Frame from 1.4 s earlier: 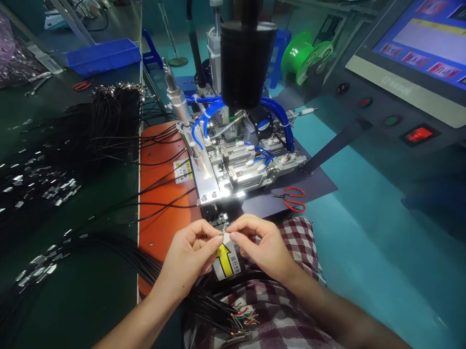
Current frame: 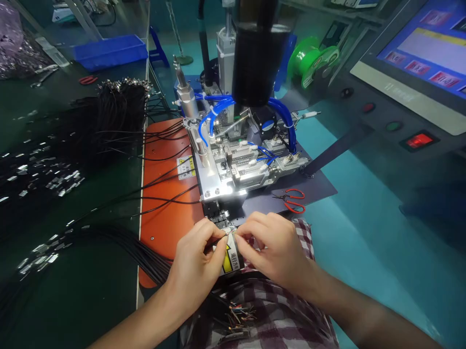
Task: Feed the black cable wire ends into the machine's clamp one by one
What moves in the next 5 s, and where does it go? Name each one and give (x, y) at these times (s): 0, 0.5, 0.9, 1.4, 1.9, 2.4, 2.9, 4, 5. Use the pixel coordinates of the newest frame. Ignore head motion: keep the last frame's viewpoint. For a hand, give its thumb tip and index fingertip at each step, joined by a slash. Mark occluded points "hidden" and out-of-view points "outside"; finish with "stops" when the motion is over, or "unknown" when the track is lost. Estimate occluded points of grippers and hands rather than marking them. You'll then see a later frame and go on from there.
black cable with stripped colored wire ends: (226, 234) (226, 231) (228, 236) (227, 234) (229, 238) (225, 238) (222, 235) (231, 249) (222, 230)
left hand: (224, 238)/(223, 249) (230, 234)/(227, 240) (230, 234)/(228, 242) (227, 232)/(226, 238) (225, 241)/(232, 241) (216, 252)/(230, 236) (213, 247)/(224, 249) (232, 250)/(230, 255) (225, 230)/(225, 234)
right hand: (239, 235)/(241, 245) (234, 228)/(238, 234) (233, 229)/(235, 233) (231, 229)/(235, 232) (242, 236)/(241, 240) (236, 233)/(244, 241) (234, 237)/(242, 251) (232, 220)/(233, 225) (234, 225)/(226, 220)

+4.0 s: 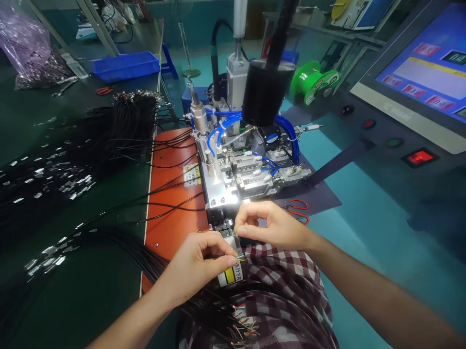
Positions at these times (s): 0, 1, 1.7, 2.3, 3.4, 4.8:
black cable with stripped colored wire ends: (236, 258) (227, 238) (228, 239) (232, 246) (229, 234) (231, 238)
left hand: (237, 259)/(235, 264) (230, 239)/(230, 243) (231, 236)/(229, 240) (239, 248)/(236, 254) (231, 232)/(230, 238) (235, 236)/(229, 243)
right hand: (237, 229)/(238, 234) (239, 234)/(231, 229) (229, 243)/(232, 248) (239, 241)/(231, 237) (228, 241)/(231, 253) (241, 235)/(240, 238)

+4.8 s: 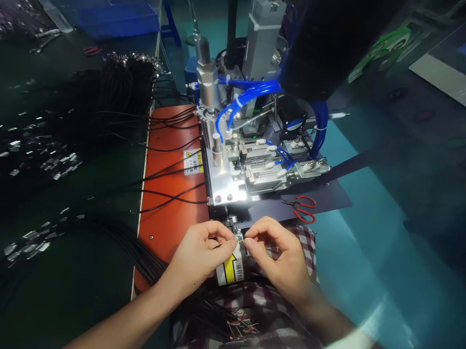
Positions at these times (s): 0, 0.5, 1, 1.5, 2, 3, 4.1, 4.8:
black cable with stripped colored wire ends: (237, 240) (237, 241) (240, 251) (241, 254) (239, 247) (237, 244) (240, 241) (229, 221)
left hand: (242, 239)/(234, 246) (240, 240)/(234, 246) (244, 251)/(238, 258) (247, 257)/(238, 260) (245, 243)/(235, 253) (242, 242)/(235, 248) (244, 245)/(240, 245) (221, 224)/(230, 221)
right hand: (248, 238)/(248, 241) (246, 245)/(246, 249) (245, 244)/(249, 253) (246, 246)/(249, 252) (244, 246)/(245, 250) (240, 244)/(243, 248) (244, 239)/(248, 250) (239, 215)/(243, 222)

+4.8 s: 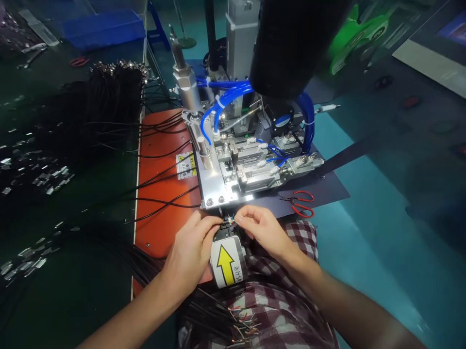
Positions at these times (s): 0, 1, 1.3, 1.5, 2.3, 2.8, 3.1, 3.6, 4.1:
right hand: (233, 217)/(238, 223) (232, 217)/(237, 224) (233, 217)/(237, 225) (234, 217)/(238, 225) (236, 216)/(236, 223) (235, 216)/(236, 222) (233, 217)/(230, 213) (233, 214)/(234, 220) (236, 213)/(237, 221)

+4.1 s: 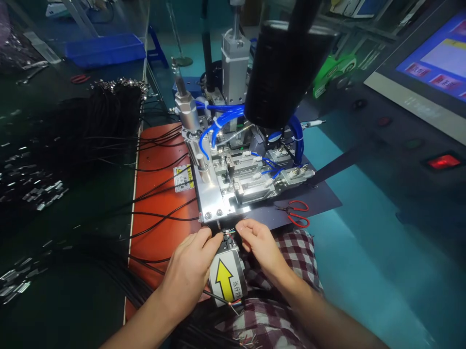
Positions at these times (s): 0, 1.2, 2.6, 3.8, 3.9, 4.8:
black cable with stripped colored wire ends: (224, 234) (225, 233) (225, 233) (163, 237) stops
black cable with stripped colored wire ends: (222, 300) (222, 300) (222, 300) (222, 300) (206, 314) (235, 284)
left hand: (210, 247)/(223, 236) (211, 245)/(225, 237) (216, 252)/(226, 239) (189, 262)/(199, 242) (202, 298)/(211, 290) (235, 286)/(241, 296)
right hand: (236, 225)/(236, 234) (231, 226)/(236, 234) (230, 226)/(235, 235) (260, 227)/(258, 236) (264, 229)/(262, 239) (244, 274)/(247, 287)

